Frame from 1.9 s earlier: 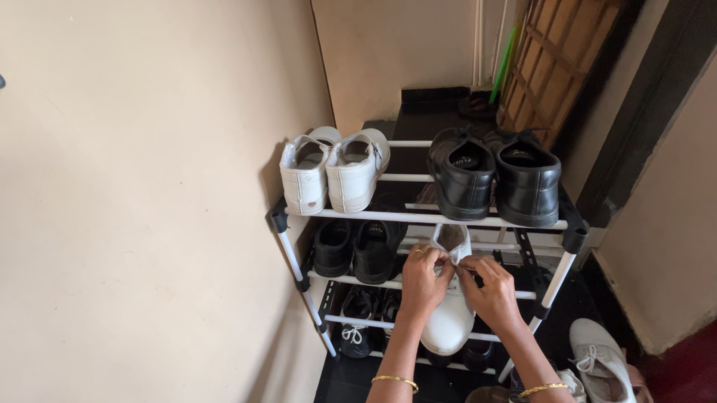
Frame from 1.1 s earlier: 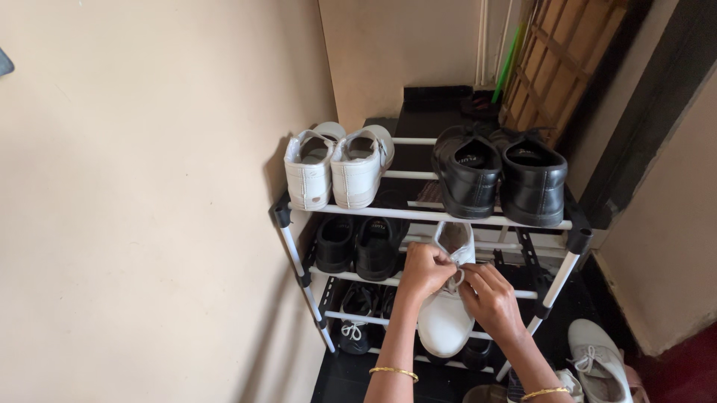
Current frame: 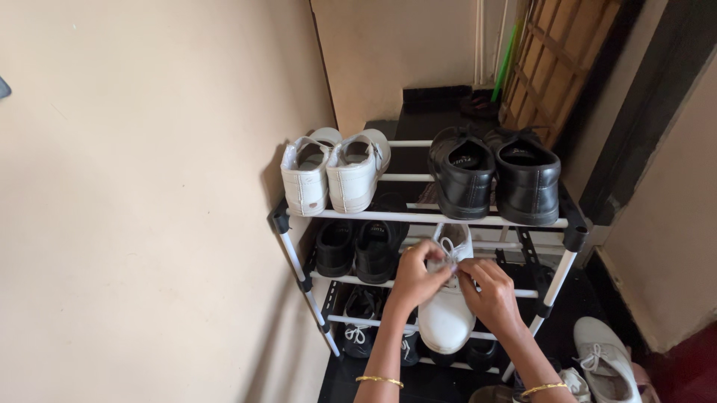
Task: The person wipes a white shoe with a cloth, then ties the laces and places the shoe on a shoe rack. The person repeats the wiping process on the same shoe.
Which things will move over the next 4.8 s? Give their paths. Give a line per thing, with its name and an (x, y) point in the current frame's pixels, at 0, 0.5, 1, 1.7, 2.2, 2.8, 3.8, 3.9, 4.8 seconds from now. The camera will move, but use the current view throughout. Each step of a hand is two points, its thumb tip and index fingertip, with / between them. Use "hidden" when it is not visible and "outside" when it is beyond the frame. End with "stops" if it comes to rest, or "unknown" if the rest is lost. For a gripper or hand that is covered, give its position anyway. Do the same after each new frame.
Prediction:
left hand: (454, 268)/(445, 261) (437, 256)/(438, 263) (435, 255)/(437, 262) (436, 262)/(431, 259) (441, 317)/(450, 302) (446, 275)/(443, 277) (454, 269)/(451, 268) (454, 267)/(450, 267) (445, 265)/(444, 263)

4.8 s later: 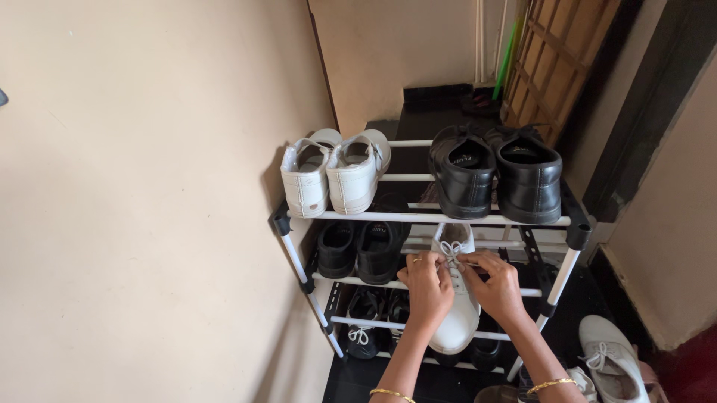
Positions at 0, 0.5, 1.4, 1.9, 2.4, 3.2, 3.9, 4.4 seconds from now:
left hand: (445, 265)/(444, 263) (451, 266)/(448, 265) (444, 256)/(437, 241) (441, 257)/(438, 256) (452, 259)/(468, 248) (444, 264)/(449, 266) (439, 272)/(454, 265) (449, 250)/(453, 246)

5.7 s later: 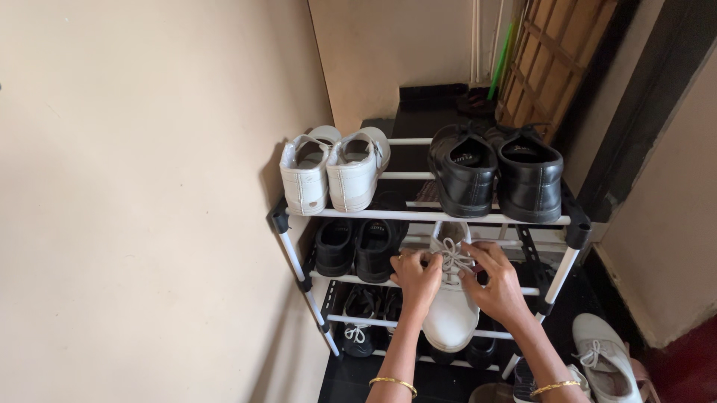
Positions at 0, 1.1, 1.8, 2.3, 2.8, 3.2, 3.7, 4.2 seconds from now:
left hand: (441, 258)/(439, 267) (448, 256)/(443, 264) (438, 254)/(434, 256) (447, 256)/(440, 256) (448, 259)/(442, 257) (454, 263)/(445, 268) (446, 272)/(443, 269) (453, 271)/(451, 268)
right hand: (464, 274)/(462, 244) (465, 270)/(467, 259) (477, 271)/(476, 262) (461, 251)/(463, 253) (468, 251)/(465, 254) (471, 265)/(474, 259) (467, 267)/(467, 260) (469, 249)/(457, 238)

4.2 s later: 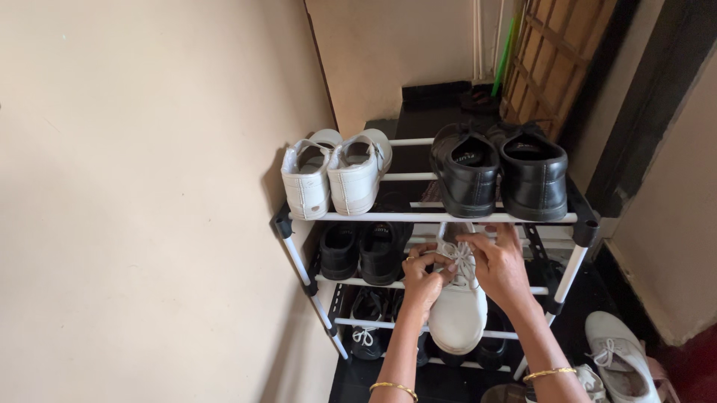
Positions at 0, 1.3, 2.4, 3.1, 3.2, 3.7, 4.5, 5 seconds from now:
left hand: (457, 271)/(455, 268) (456, 271)/(452, 268) (453, 268)/(453, 270) (461, 256)/(453, 261) (460, 257)/(453, 261) (458, 256)/(454, 266) (456, 247)/(449, 250) (443, 247)/(443, 250)
right hand: (473, 248)/(461, 237) (469, 248)/(461, 238) (479, 246)/(476, 240) (467, 254)/(466, 254) (469, 252)/(467, 253) (471, 249)/(471, 250) (472, 270)/(473, 262) (471, 274)/(470, 270)

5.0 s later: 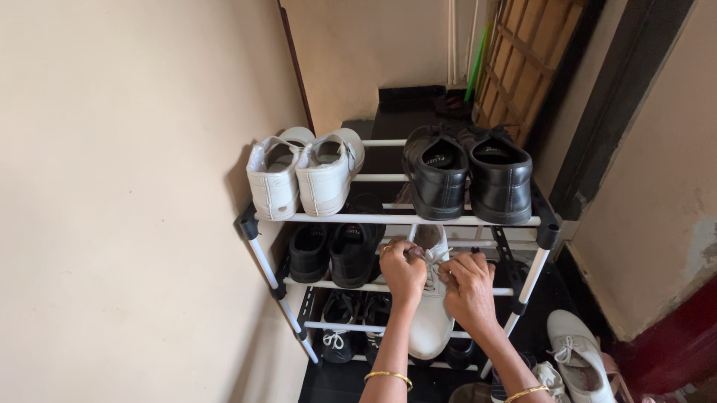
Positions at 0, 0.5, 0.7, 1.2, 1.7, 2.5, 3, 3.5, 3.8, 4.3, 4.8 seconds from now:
white lace-up shoe: (431, 293) (429, 292) (430, 291) (435, 292) (435, 291) (438, 284) (440, 288) (440, 311) (439, 320) (432, 314) (431, 313)
left hand: (418, 249)/(417, 252) (403, 238)/(416, 244) (421, 242)/(422, 240) (439, 253)/(431, 254) (431, 244)/(421, 250) (434, 284)/(437, 270) (423, 307)/(422, 296) (379, 379)/(380, 372) (369, 377)/(367, 370) (361, 381)/(359, 375) (372, 389)/(373, 380)
right hand: (444, 276)/(444, 273) (446, 274)/(449, 268) (456, 263)/(454, 254) (445, 255)/(441, 247) (446, 253)/(440, 251) (454, 277)/(448, 262) (472, 270)/(470, 262) (443, 274)/(453, 244) (437, 282)/(441, 262) (433, 307)/(446, 306) (481, 291)/(461, 306)

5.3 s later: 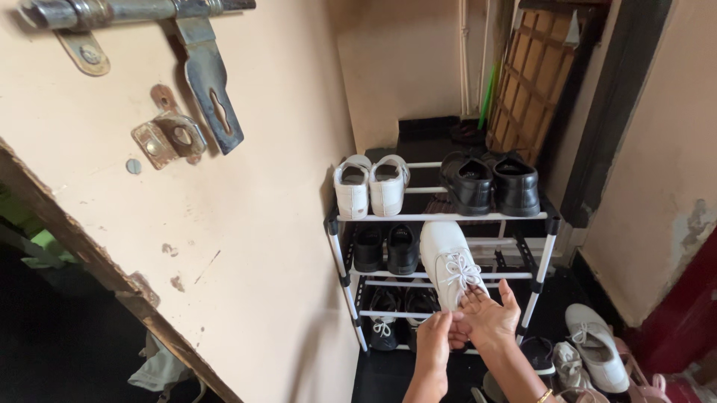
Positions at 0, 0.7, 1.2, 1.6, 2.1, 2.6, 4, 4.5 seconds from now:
white lace-up shoe: (453, 272) (447, 279) (447, 276) (443, 303) (419, 395) (429, 380) (496, 304) (472, 273)
left hand: (448, 311)/(463, 317) (423, 303)/(444, 305) (431, 292)/(445, 292) (422, 286)/(428, 284) (388, 286)/(408, 288) (364, 298)/(386, 302) (453, 304)/(464, 311) (427, 280)/(441, 279)
right hand: (505, 279)/(466, 280) (490, 291)/(454, 287) (486, 289)/(449, 289) (456, 303)/(465, 295) (449, 345)/(452, 343) (421, 364)/(451, 362) (461, 365)/(441, 358) (466, 338)/(458, 345)

